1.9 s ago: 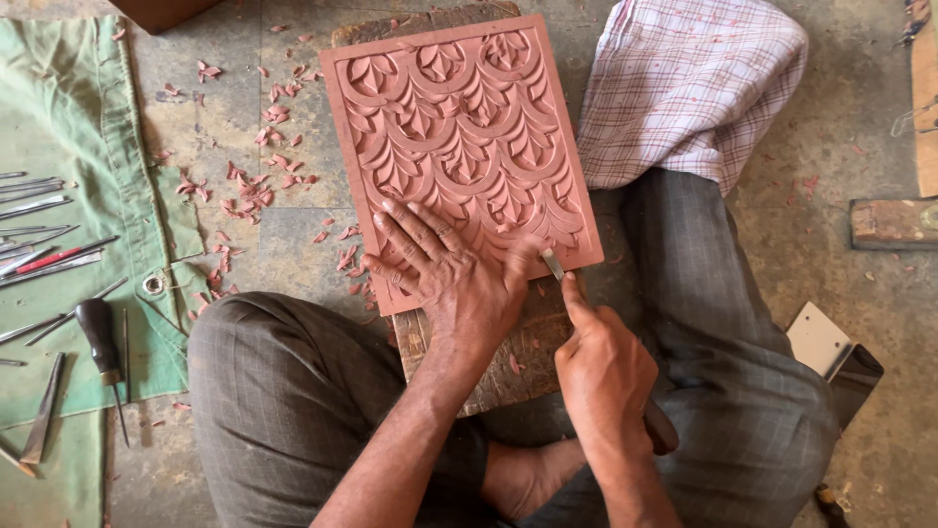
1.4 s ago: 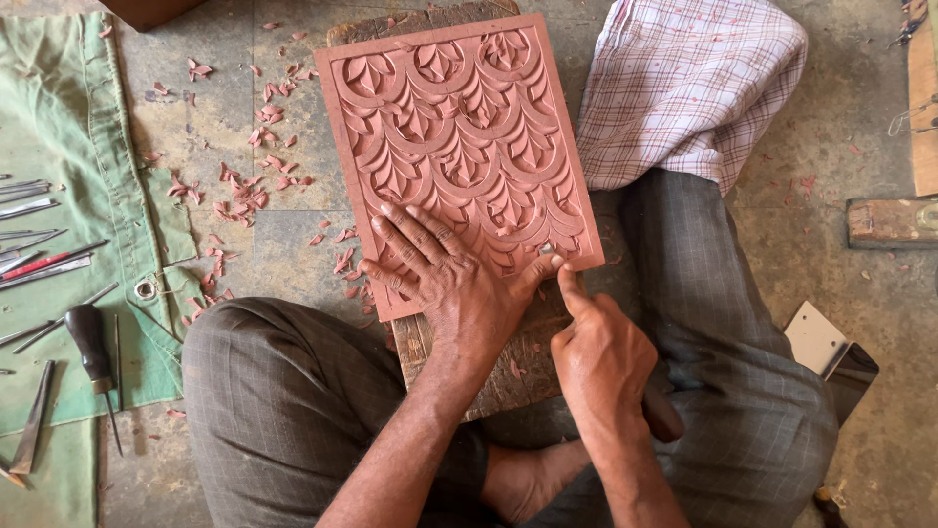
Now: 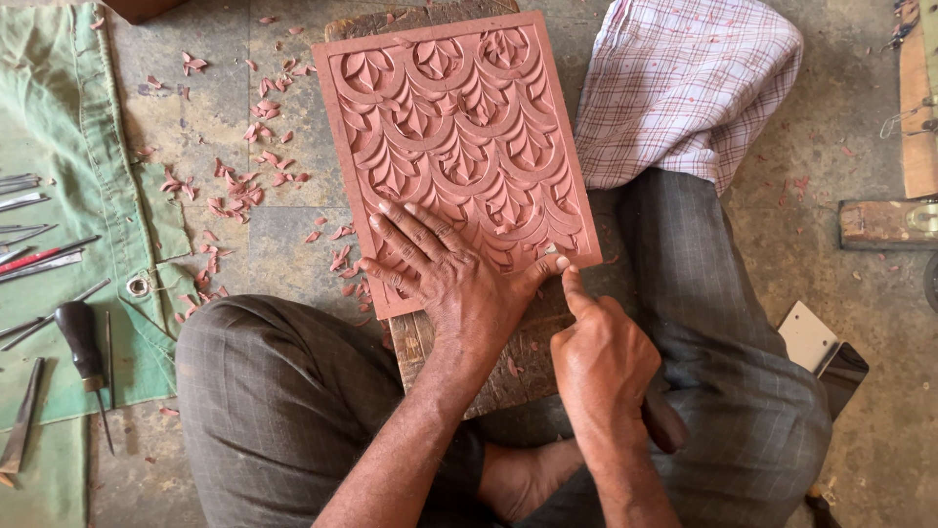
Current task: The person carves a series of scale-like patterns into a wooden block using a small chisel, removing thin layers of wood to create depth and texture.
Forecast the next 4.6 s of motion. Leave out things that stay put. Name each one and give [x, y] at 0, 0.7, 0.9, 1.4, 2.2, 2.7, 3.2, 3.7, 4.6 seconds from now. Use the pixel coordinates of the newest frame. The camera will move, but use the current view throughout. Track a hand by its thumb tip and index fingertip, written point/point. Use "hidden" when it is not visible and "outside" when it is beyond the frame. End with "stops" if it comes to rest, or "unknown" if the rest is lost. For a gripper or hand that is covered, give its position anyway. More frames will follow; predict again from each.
chisel with dark wooden handle: [610, 343] [644, 275] [618, 325] [602, 353] [620, 321] [663, 266] [612, 340] [617, 331] [632, 313]
left hand: [558, 260]/[411, 207] [546, 256]/[404, 207] [514, 224]/[397, 198] [552, 254]/[411, 205] [555, 248]/[404, 202] [557, 246]/[395, 209] [556, 244]/[397, 210] [562, 247]/[397, 209] [567, 256]/[407, 208]
right hand: [587, 321]/[570, 269] [617, 252]/[592, 212] [597, 307]/[588, 255] [570, 337]/[573, 276] [594, 309]/[571, 257] [623, 253]/[591, 234] [590, 324]/[577, 270] [592, 312]/[576, 262] [599, 292]/[582, 250]

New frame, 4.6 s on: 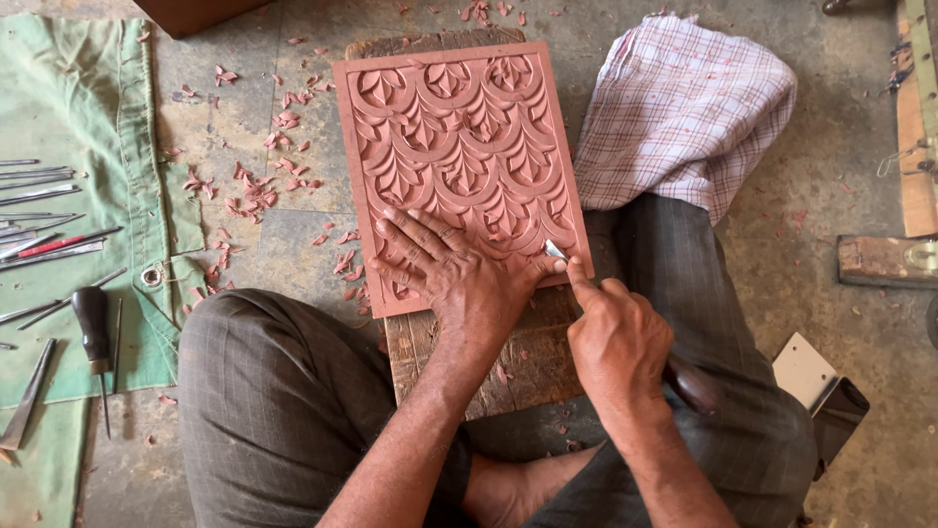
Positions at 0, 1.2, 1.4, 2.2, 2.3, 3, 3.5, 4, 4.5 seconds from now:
chisel with dark wooden handle: [627, 324] [664, 244] [676, 266] [618, 357] [617, 358] [609, 348] [608, 359] [605, 357] [617, 336]
left hand: [567, 266]/[419, 213] [565, 271]/[425, 208] [567, 314]/[525, 232] [565, 333]/[553, 265] [564, 338]/[555, 274] [565, 327]/[554, 261] [564, 329]/[552, 260] [562, 330]/[551, 262] [573, 354]/[585, 312]
right hand: [597, 303]/[581, 261] [610, 230]/[608, 258] [639, 241]/[620, 204] [593, 343]/[578, 288] [589, 346]/[574, 289] [582, 333]/[572, 279] [580, 336]/[571, 284] [575, 337]/[570, 282] [614, 325]/[608, 310]

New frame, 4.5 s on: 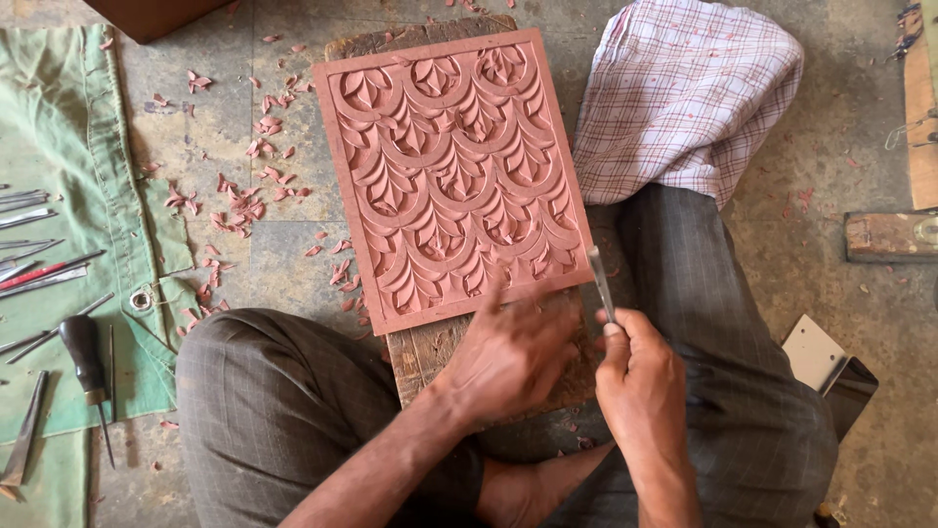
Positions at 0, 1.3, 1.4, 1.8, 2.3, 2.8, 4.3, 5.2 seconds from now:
chisel with dark wooden handle: [616, 334] [555, 378] [554, 377] [559, 377] [575, 366] [641, 317] [569, 371] [554, 375]
left hand: [570, 354]/[581, 311] [545, 277]/[432, 192] [544, 277]/[432, 193] [545, 271]/[432, 191] [548, 267]/[431, 192] [548, 266]/[429, 193] [545, 269]/[430, 191] [543, 277]/[437, 196]
right hand: [611, 323]/[605, 306] [534, 320]/[543, 276] [534, 318]/[541, 274] [537, 316]/[545, 277] [556, 315]/[556, 277] [613, 301]/[580, 259] [544, 324]/[547, 279] [538, 328]/[544, 276]

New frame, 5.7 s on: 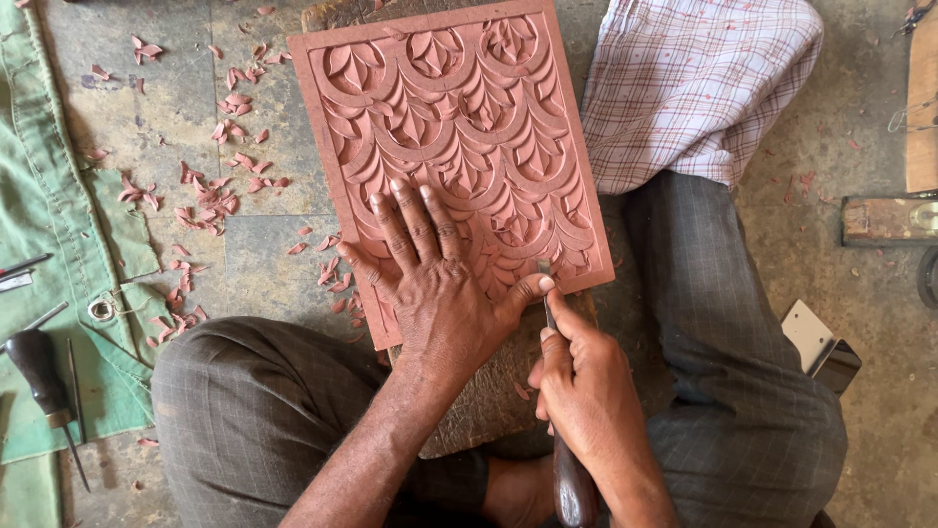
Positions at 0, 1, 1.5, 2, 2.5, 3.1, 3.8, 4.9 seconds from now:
chisel with dark wooden handle: [561, 390] [620, 343] [631, 315] [573, 387] [580, 379] [611, 359] [561, 389] [608, 347]
left hand: [549, 279]/[421, 188] [549, 257]/[409, 189] [509, 237]/[405, 188] [549, 286]/[413, 194] [546, 278]/[409, 192] [559, 325]/[561, 294] [549, 282]/[404, 201] [550, 266]/[392, 201]
right hand: [537, 328]/[543, 279] [579, 312]/[559, 268] [616, 308]/[621, 233] [554, 341]/[550, 282] [553, 338]/[543, 282] [592, 332]/[601, 275] [544, 343]/[550, 291] [580, 325]/[559, 280]

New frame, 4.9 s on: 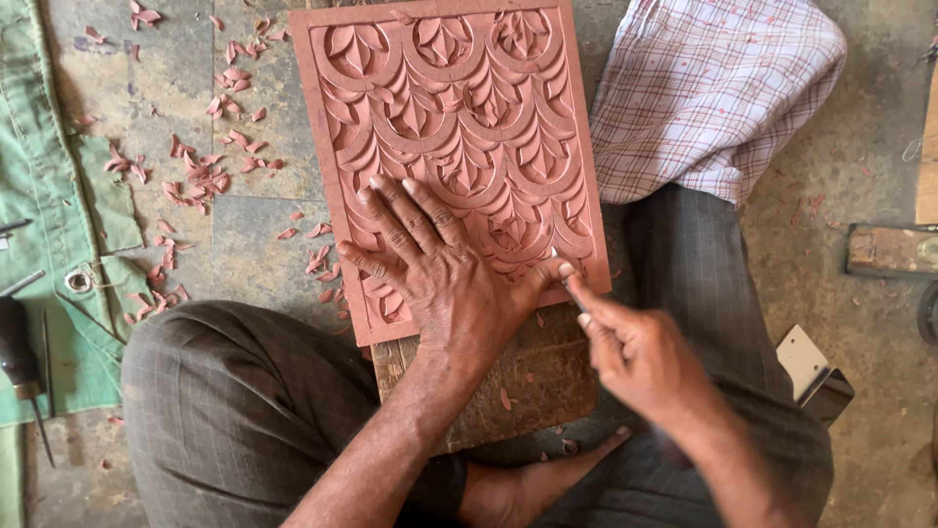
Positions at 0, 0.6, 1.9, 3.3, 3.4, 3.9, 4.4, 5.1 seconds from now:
chisel with dark wooden handle: [616, 352] [642, 319] [568, 395] [662, 305] [670, 291] [616, 368] [608, 375] [625, 347]
left hand: [563, 265]/[407, 187] [519, 234]/[405, 176] [562, 286]/[420, 178] [564, 265]/[411, 175] [557, 263]/[407, 176] [570, 280]/[414, 183] [567, 273]/[420, 178] [570, 259]/[413, 174]
right hand: [588, 327]/[571, 280] [626, 317]/[635, 242] [564, 359]/[571, 310] [641, 287]/[574, 241] [643, 286]/[605, 213] [593, 353]/[593, 284] [591, 360]/[576, 287] [611, 332]/[586, 271]

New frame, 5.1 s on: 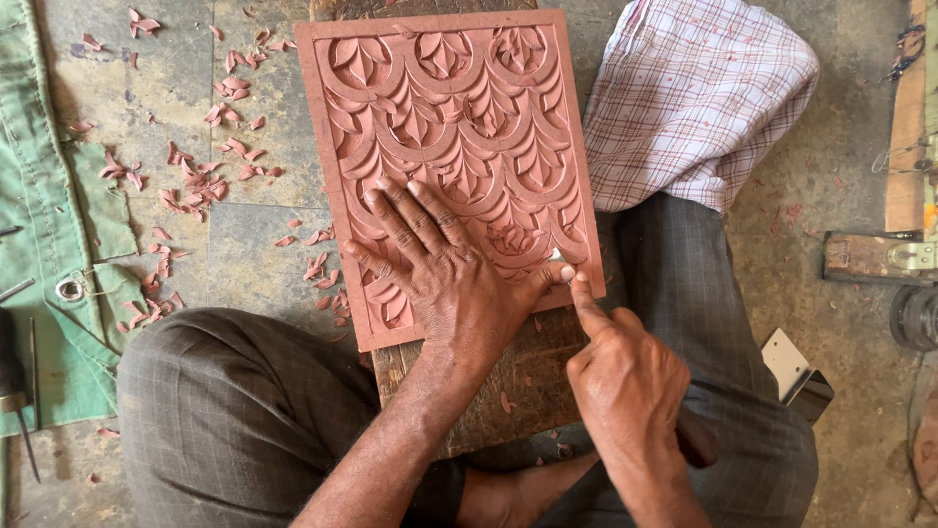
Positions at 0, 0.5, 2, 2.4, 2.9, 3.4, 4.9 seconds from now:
chisel with dark wooden handle: [624, 355] [687, 278] [645, 334] [688, 281] [682, 287] [679, 273] [566, 394]
left hand: [571, 268]/[418, 185] [571, 265]/[419, 181] [575, 255]/[418, 180] [569, 245]/[416, 178] [572, 251]/[414, 176] [559, 314]/[453, 192] [568, 301]/[448, 213]
right hand: [609, 340]/[585, 280] [652, 272]/[601, 244] [612, 309]/[593, 266] [630, 265]/[595, 243] [637, 262]/[601, 239] [668, 250]/[658, 207] [575, 358]/[580, 304]

